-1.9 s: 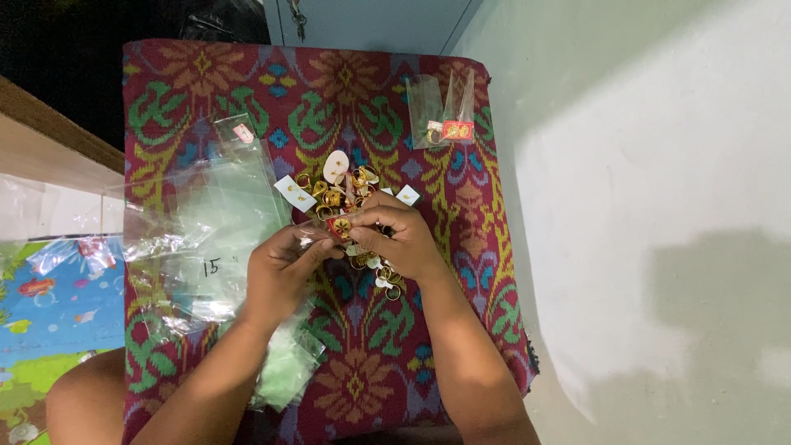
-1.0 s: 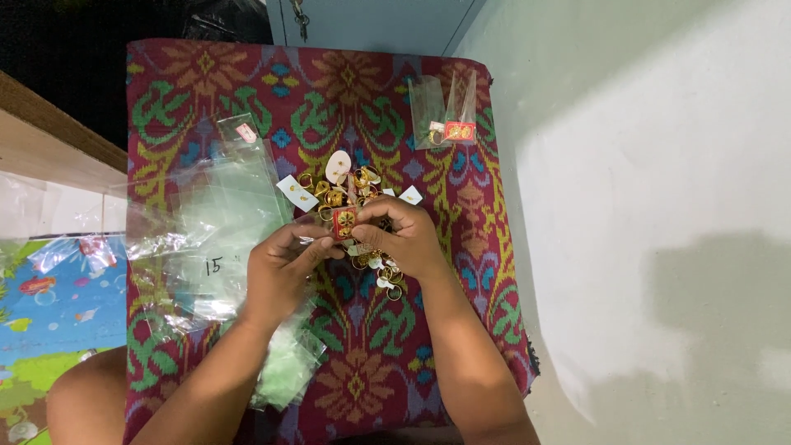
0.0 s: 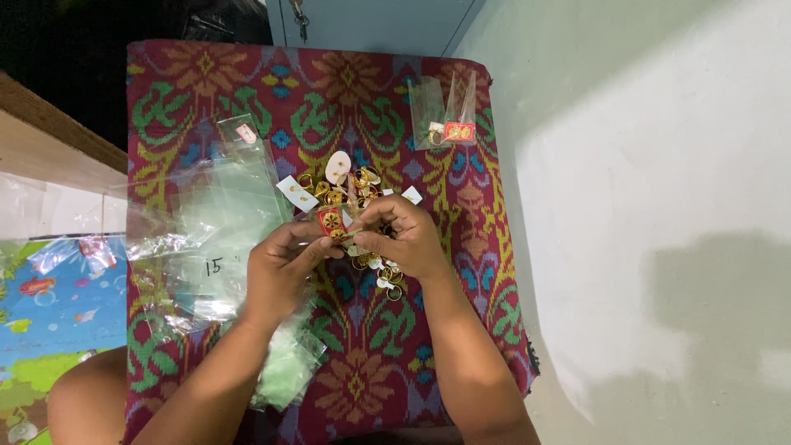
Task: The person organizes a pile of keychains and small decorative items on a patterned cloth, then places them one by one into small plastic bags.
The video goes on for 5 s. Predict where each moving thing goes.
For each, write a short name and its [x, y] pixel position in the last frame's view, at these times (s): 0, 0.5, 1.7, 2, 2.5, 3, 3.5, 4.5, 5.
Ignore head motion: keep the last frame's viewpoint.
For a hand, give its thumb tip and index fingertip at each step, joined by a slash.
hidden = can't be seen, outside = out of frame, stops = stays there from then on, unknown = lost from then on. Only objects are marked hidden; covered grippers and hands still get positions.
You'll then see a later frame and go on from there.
left hand: [332, 239]/[330, 232] [333, 239]/[331, 234] [332, 241]/[328, 235] [333, 241]/[330, 235] [331, 241]/[329, 235] [331, 240]/[329, 234] [332, 240]/[330, 231] [347, 254]/[344, 238] [327, 240]/[334, 236]
right hand: [353, 238]/[363, 218] [351, 239]/[364, 213] [357, 239]/[367, 207] [355, 240]/[361, 224] [353, 246]/[350, 233] stops

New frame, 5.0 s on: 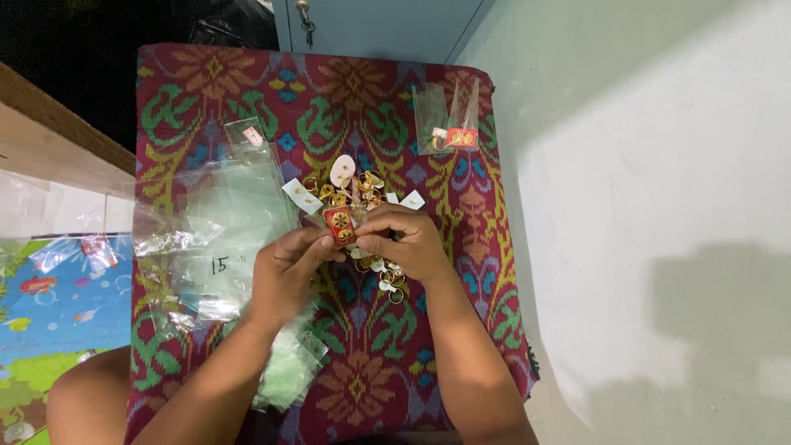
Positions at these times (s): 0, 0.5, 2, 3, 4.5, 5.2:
red card with gold earrings: [340, 226] [335, 224] [332, 222] [332, 220] [333, 222] [324, 226]
left hand: [330, 240]/[337, 236] [325, 237]/[332, 236] [331, 237]/[336, 233] [333, 238]/[337, 222] [314, 232]/[324, 213] [328, 237]/[325, 225]

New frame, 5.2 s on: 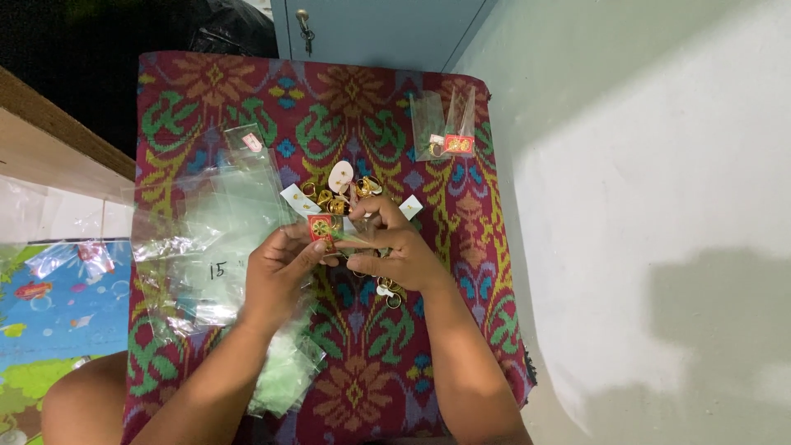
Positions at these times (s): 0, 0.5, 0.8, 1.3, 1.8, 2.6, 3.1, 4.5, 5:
red card with gold earrings: [321, 232] [324, 233] [321, 232] [318, 235] [321, 238] [324, 236] [325, 234] [462, 171] [456, 151]
small clear plastic bag: [339, 232] [341, 234] [341, 235] [341, 236] [349, 237] [353, 235] [353, 233] [489, 174] [471, 142]
right hand: [346, 261]/[344, 241] [343, 271]/[332, 245] [344, 269]/[334, 241] [347, 257]/[334, 235] [352, 265]/[338, 235] [357, 253]/[339, 238] [354, 254]/[342, 232] [481, 182]/[531, 163] [480, 149]/[505, 129]

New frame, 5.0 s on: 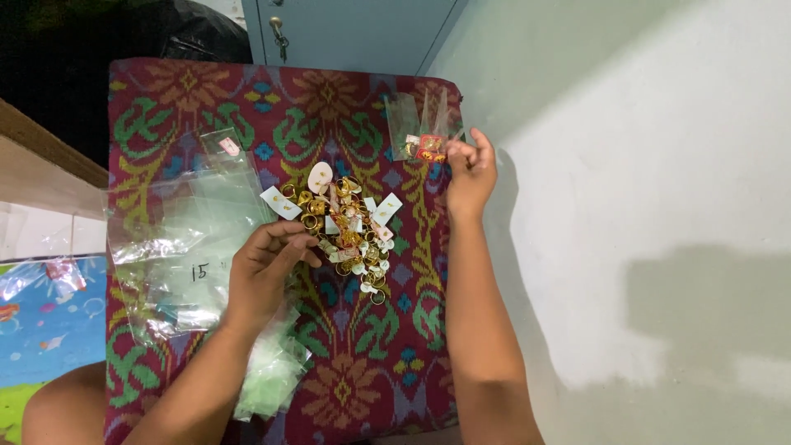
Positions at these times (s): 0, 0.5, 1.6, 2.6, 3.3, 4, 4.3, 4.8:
red card with gold earrings: hidden hidden hidden [359, 226] [367, 206] [358, 210] [366, 210] [348, 226]
small clear plastic bag: hidden hidden hidden hidden [260, 370] [247, 343] [299, 274] [314, 259]
white rectangular earring card: [387, 209] [387, 209] [373, 205] [334, 195] stops
left hand: [297, 239]/[303, 225] [292, 235]/[302, 226] [293, 237]/[304, 232] [289, 266]/[297, 257] [257, 396]/[263, 367] [231, 368]/[234, 361] [277, 240]/[278, 237] [297, 227]/[288, 218]
right hand: [454, 149]/[477, 130] [462, 142]/[473, 125] [375, 211]/[379, 192] [364, 221]/[356, 215] [368, 218]/[365, 195] [364, 222]/[369, 206] [375, 212]/[373, 196] [335, 268]/[338, 241]

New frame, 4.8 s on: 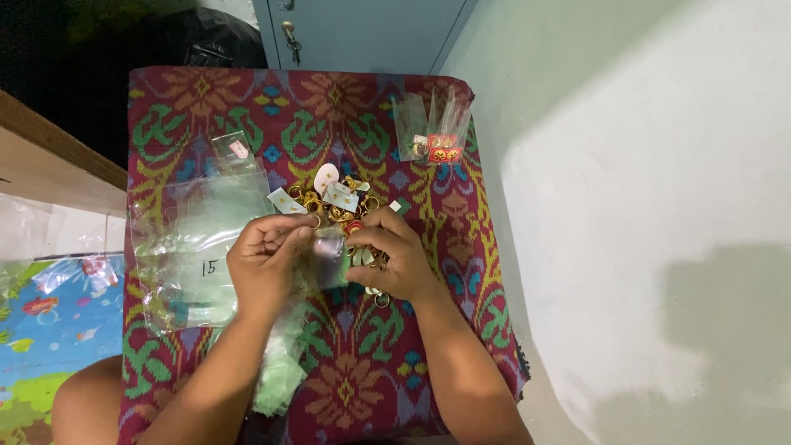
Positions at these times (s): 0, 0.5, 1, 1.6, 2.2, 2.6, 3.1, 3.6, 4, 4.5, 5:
red card with gold earrings: [355, 229] [367, 222] [360, 227] [365, 236] [359, 245] [374, 223] [367, 235] [357, 243] [356, 252] [362, 248] [363, 248]
small clear plastic bag: [321, 261] [334, 255] [322, 238] [330, 253] [340, 277] [337, 283] [338, 285] [330, 282] [330, 276] stops
left hand: [304, 230]/[296, 220] [331, 260]/[332, 235] [302, 235]/[315, 226] [264, 244]/[311, 232] [341, 282]/[350, 269] [341, 264]/[345, 263] [339, 261]/[346, 261] [347, 263]/[346, 266] [346, 265]/[337, 265] [350, 272]/[340, 268] [351, 270]/[342, 267]
right hand: [341, 271]/[344, 244] [362, 231]/[357, 236] [357, 241]/[352, 241] [365, 246]/[364, 256] [352, 268]/[357, 270] [377, 231]/[368, 224] [369, 241]/[382, 223] [353, 251]/[361, 223] [363, 247]/[355, 234] [374, 234]/[358, 232] [373, 234]/[358, 234]

